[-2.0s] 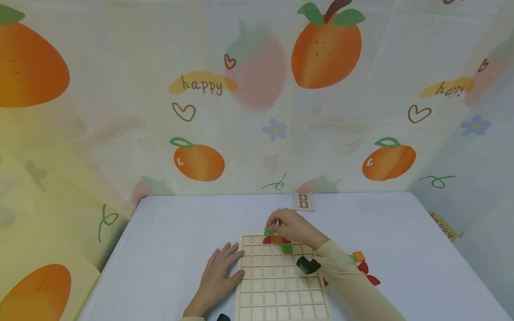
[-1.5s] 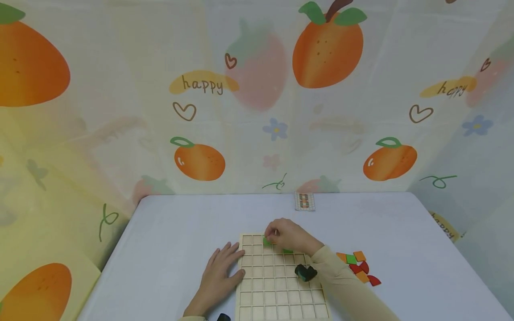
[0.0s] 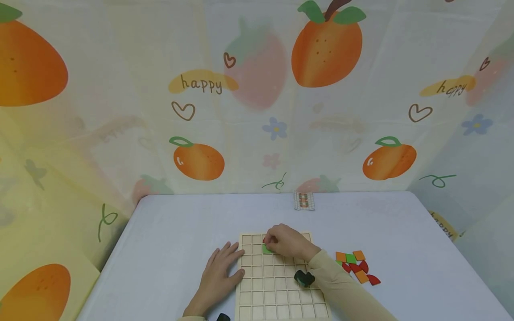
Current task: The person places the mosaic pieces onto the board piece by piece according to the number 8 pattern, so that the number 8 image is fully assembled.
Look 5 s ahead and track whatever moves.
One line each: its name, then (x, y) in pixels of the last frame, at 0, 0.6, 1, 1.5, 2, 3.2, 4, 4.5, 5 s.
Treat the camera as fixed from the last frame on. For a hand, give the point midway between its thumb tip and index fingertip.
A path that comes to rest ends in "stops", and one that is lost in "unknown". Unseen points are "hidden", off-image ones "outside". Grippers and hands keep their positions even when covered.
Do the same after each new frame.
red quarter-circle tile: (346, 267) (346, 267) (346, 267) (346, 267) (346, 267) (337, 274) (318, 250) (298, 245) (291, 249)
right hand: (261, 245) (274, 231) (300, 225) (327, 228) (327, 247) (329, 274) (309, 246) (295, 242) (286, 244)

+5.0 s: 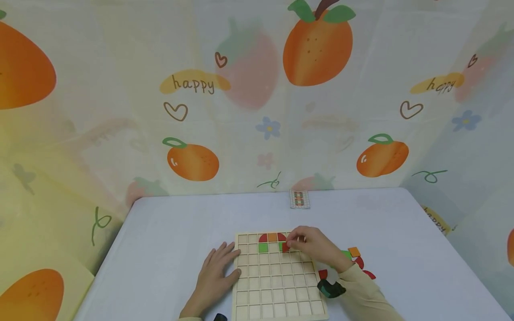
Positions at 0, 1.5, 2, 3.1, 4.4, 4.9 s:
red quarter-circle tile: (323, 275) (323, 275) (323, 275) (323, 275) (325, 275) (317, 254)
right hand: (282, 243) (279, 252) (288, 239) (314, 254) (318, 275) (311, 252)

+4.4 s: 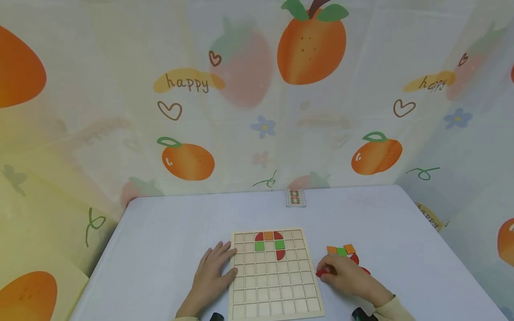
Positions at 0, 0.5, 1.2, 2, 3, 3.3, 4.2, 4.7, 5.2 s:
red quarter-circle tile: (320, 272) (313, 252) (270, 232) (261, 245) (260, 257) stops
right hand: (314, 273) (307, 250) (266, 231) (255, 245) (255, 252) (256, 252) (270, 238) (302, 230) (321, 237)

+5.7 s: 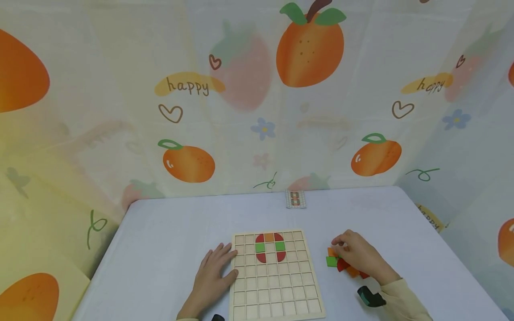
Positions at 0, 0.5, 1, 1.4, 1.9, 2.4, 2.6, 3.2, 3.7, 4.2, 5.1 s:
orange square tile: (332, 251) (332, 252) (326, 243) (305, 228) (282, 227) (273, 241) (272, 245) (271, 255) stops
right hand: (326, 248) (326, 252) (322, 242) (302, 226) (277, 227) (267, 239) (268, 243) (266, 251) (264, 253) (261, 255) (295, 229)

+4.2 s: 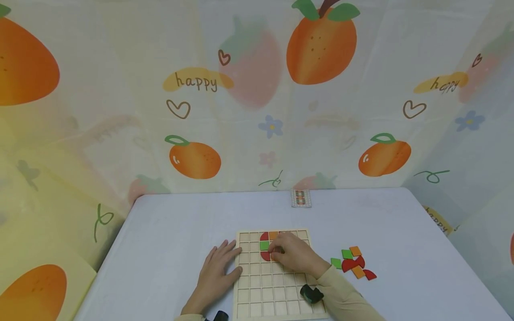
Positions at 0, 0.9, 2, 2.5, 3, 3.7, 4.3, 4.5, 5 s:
red quarter-circle tile: (361, 261) (361, 261) (361, 261) (361, 261) (361, 260) (358, 260) (353, 257) (347, 243) (322, 224)
right hand: (265, 253) (300, 229) (349, 239) (356, 251) (355, 258) (349, 259) (345, 256) (340, 243) (317, 223)

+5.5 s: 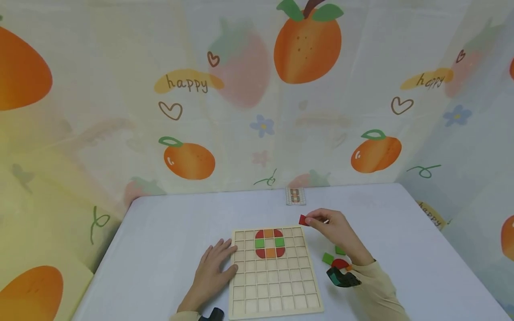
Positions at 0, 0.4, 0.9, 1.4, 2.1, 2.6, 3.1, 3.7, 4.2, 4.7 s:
red quarter-circle tile: (303, 220) (293, 229) (280, 251) (282, 257) (282, 263) stops
right hand: (300, 220) (291, 227) (278, 247) (279, 255) (279, 261) (279, 262) (281, 253) (329, 223) (344, 241) (346, 245)

